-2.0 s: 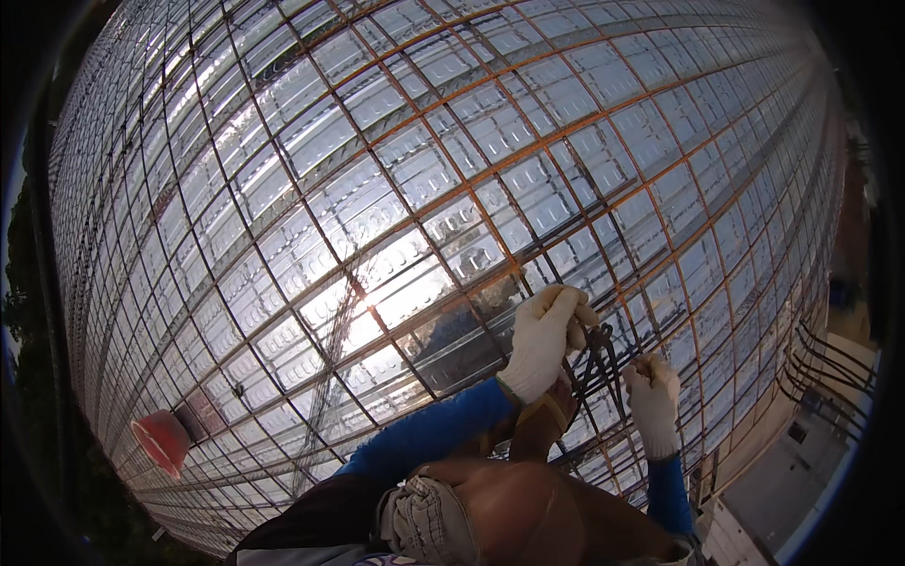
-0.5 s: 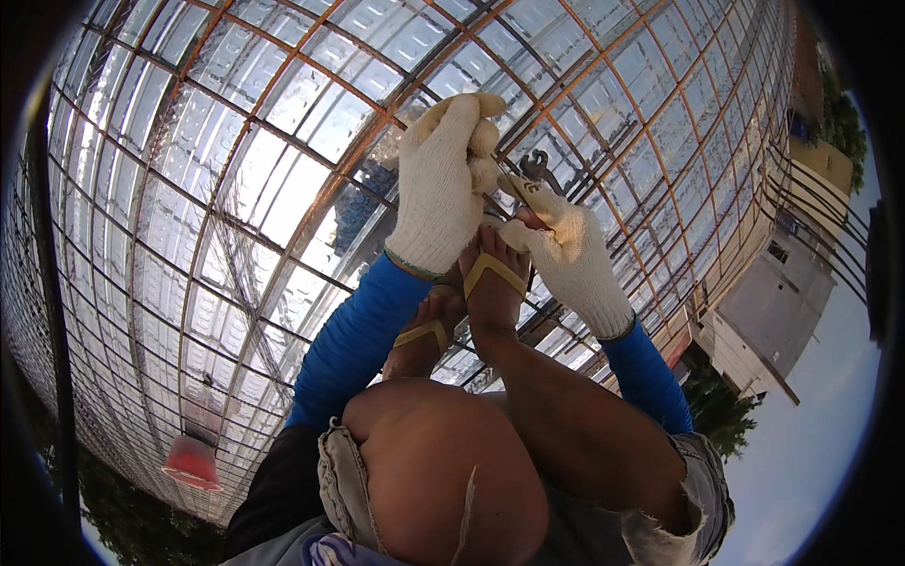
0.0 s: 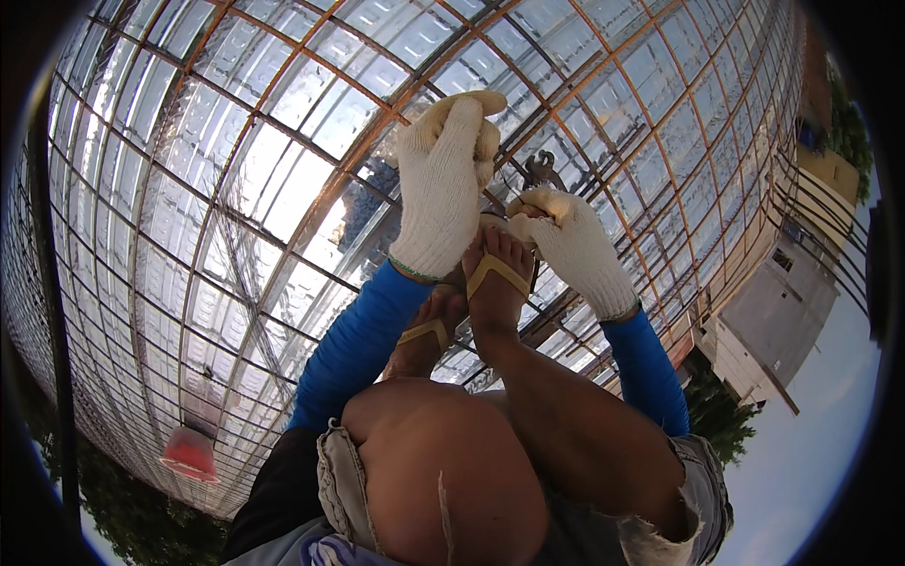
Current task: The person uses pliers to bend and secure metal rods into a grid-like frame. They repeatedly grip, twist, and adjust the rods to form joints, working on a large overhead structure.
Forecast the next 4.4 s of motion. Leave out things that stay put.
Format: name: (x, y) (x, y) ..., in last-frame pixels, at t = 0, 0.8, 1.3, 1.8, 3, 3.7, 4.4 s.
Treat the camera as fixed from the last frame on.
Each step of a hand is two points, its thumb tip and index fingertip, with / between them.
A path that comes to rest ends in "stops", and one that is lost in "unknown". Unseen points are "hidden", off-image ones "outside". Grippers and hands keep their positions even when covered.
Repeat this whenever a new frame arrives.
short piece of tie wire: (501, 205) (508, 213) (492, 211) (466, 173) (377, 103) (403, 123) (406, 115)
left hand: (468, 98)/(497, 105) (457, 116)/(475, 113) (451, 123)/(471, 128) (431, 137)/(440, 146) (363, 104)/(358, 90) (380, 116)/(375, 114) (378, 115)/(375, 108)
right hand: (519, 223)/(515, 212) (538, 223)/(544, 205) (512, 233)/(513, 215) (529, 208)/(522, 191) (464, 126)/(465, 114) (425, 145)/(431, 131) (443, 131)/(451, 126)

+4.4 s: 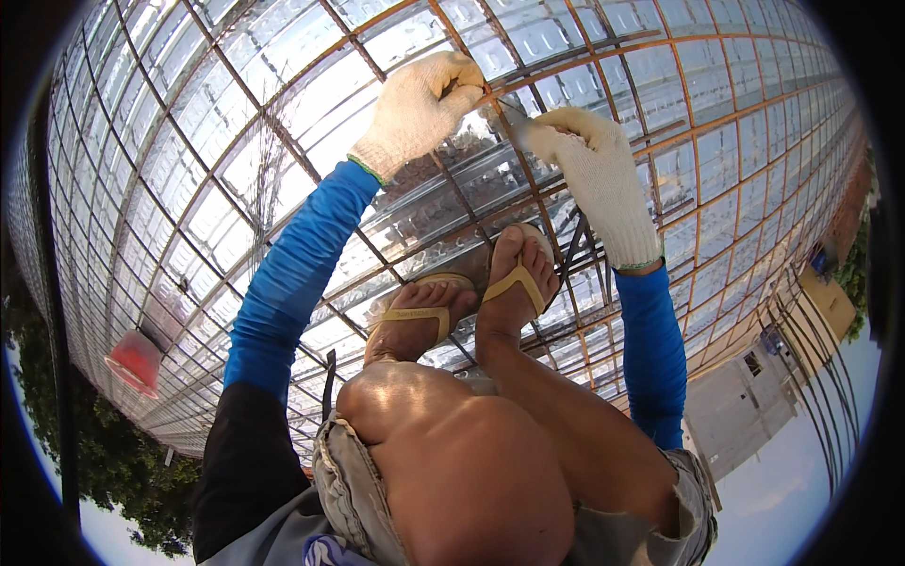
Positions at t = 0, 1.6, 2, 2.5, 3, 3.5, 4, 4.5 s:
short piece of tie wire: (502, 103) (490, 104) (504, 108) (503, 110) (494, 101) (499, 115) (495, 123) (500, 106)
left hand: (472, 91)/(470, 84) (467, 85)/(461, 82) (499, 105)/(493, 91) (488, 103)/(492, 84) (478, 95)/(475, 84) (489, 111)/(489, 97) (494, 127)/(498, 98) (488, 112)/(501, 99)
right hand: (537, 134)/(540, 133) (536, 129)/(540, 123) (515, 130)/(524, 128) (517, 136)/(522, 129) (539, 145)/(541, 136) (494, 150)/(504, 138) (486, 149)/(492, 134) (507, 119)/(516, 93)

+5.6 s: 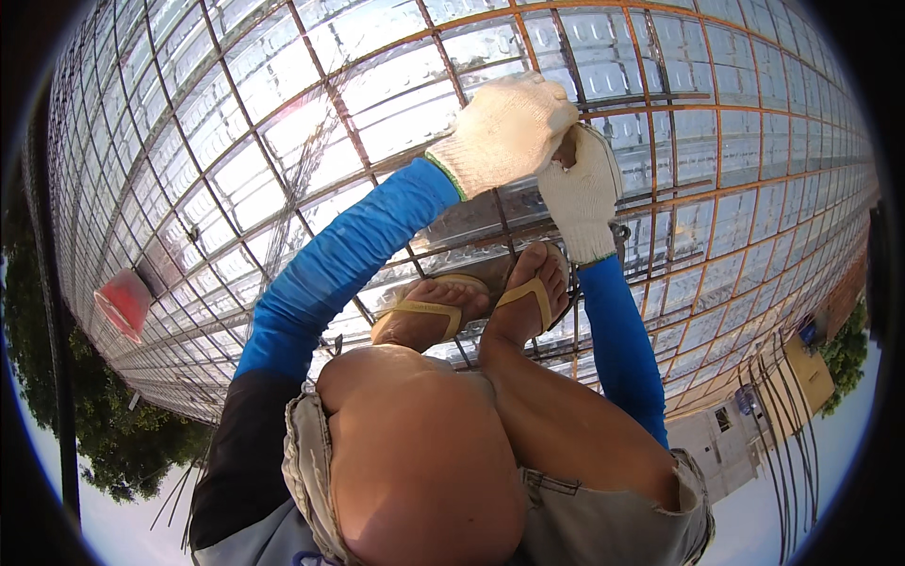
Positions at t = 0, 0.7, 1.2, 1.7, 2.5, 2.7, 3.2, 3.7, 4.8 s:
bundle of thin tie wires: (304, 177) (301, 165) (222, 161) (241, 97) stops
left hand: (556, 132)/(562, 118) (315, 189)/(282, 168) (230, 172)/(228, 176) (401, 200)/(382, 163) (253, 170)/(255, 149) (298, 142)/(298, 133) (406, 145)/(409, 118) (444, 80)/(459, 72) (447, 84)/(440, 71)
right hand: (547, 144)/(558, 132) (553, 118)/(555, 131) (550, 146)/(558, 135) (597, 119)/(609, 97) (554, 151)/(542, 139) (547, 157)/(536, 145) (538, 154)/(542, 149) (563, 205)/(588, 184) (578, 250)/(600, 243)

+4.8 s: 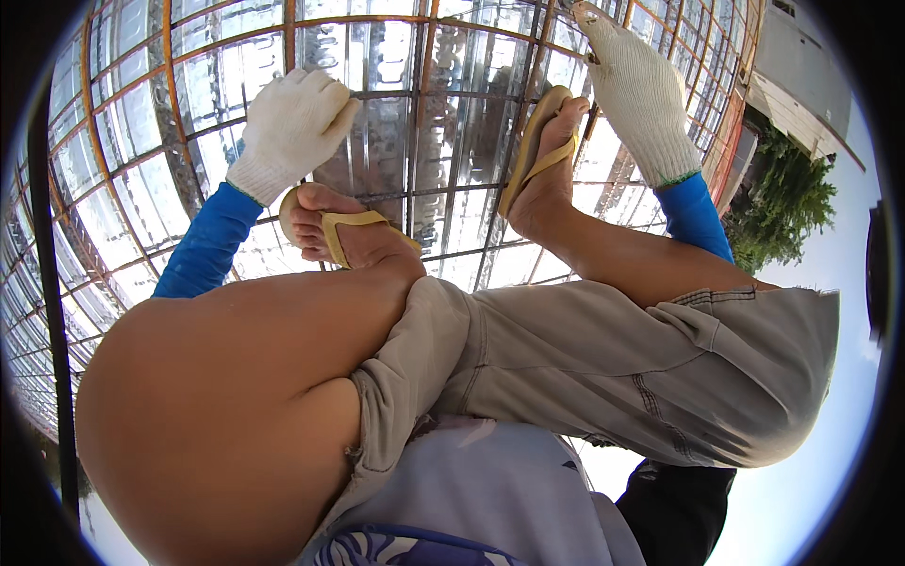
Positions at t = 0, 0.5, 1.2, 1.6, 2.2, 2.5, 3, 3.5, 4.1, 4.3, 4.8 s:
metal pincer pliers: hidden hidden (602, 38) (594, 36) outside (506, 26) (498, 24) (498, 29) (499, 32) (502, 31) (503, 17)
left hand: (351, 101)/(334, 102) (343, 97)/(332, 93) (477, 109)/(438, 103) (496, 68)/(526, 42) (652, 30)/outside (560, 44)/(566, 54) (533, 29)/(562, 45) (534, 30)/(562, 42) (534, 32)/(559, 51) (535, 31)/(561, 47) (524, 34)/(548, 45)
right hand: (571, 52)/(575, 28) (574, 66)/(584, 46) (600, 31)/(615, 17) (608, 50)/(605, 16) (682, 11)/outside (552, 35)/(526, 3) (546, 24)/outside (561, 46)/(511, 0) (580, 82)/(512, 2) (580, 80)/(515, 1) (599, 30)/(558, 3)

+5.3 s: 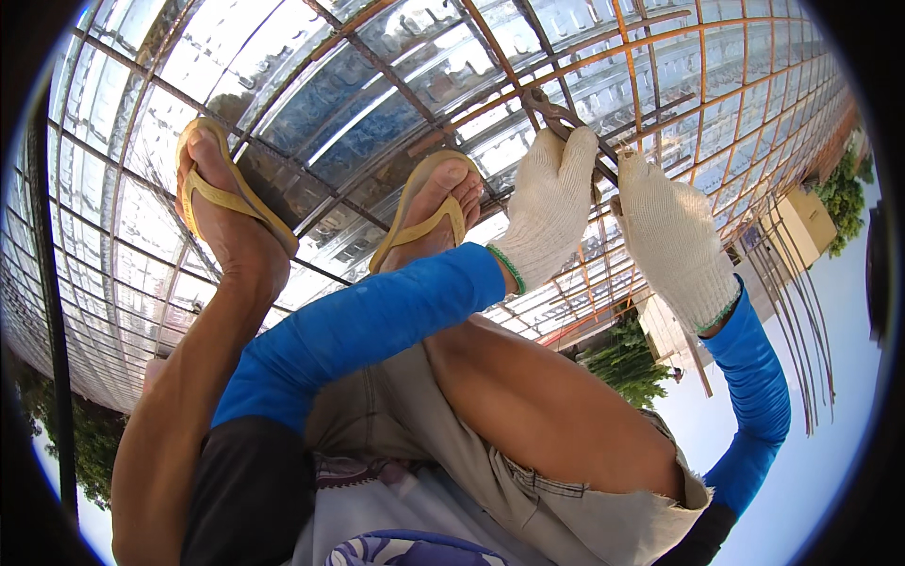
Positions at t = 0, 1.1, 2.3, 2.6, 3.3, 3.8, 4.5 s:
metal pincer pliers: (580, 136) (587, 127) (596, 121) (595, 117) (598, 105) (588, 122) (556, 111)
left hand: (584, 135)/(581, 165) (606, 130)/(603, 163) (633, 211)/(629, 207) (656, 242)/(649, 241) (659, 240)/(646, 244) (606, 132)/(598, 135) (577, 83)/(600, 110)
right hand: (631, 198)/(630, 173) (621, 188)/(618, 169) (662, 158)/(648, 112) (653, 170)/(648, 134) (674, 119)/(667, 101) (630, 190)/(633, 186) (621, 215)/(637, 190)

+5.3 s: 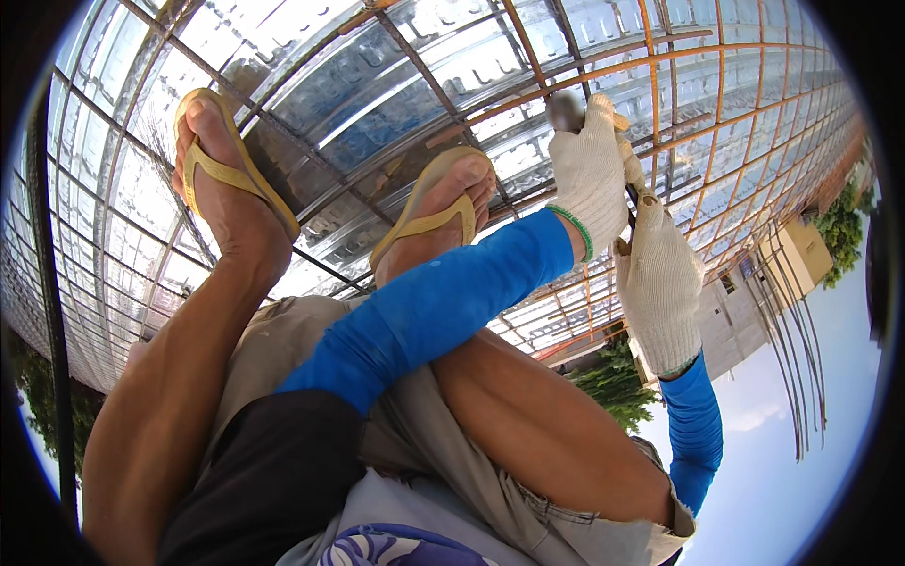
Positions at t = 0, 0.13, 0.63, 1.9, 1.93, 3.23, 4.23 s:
right hand: (622, 234)/(639, 209) (619, 229)/(630, 209) (598, 235)/(615, 204) (614, 226)/(620, 208) (613, 232)/(622, 220) (587, 245)/(592, 227) (595, 231)/(602, 216)

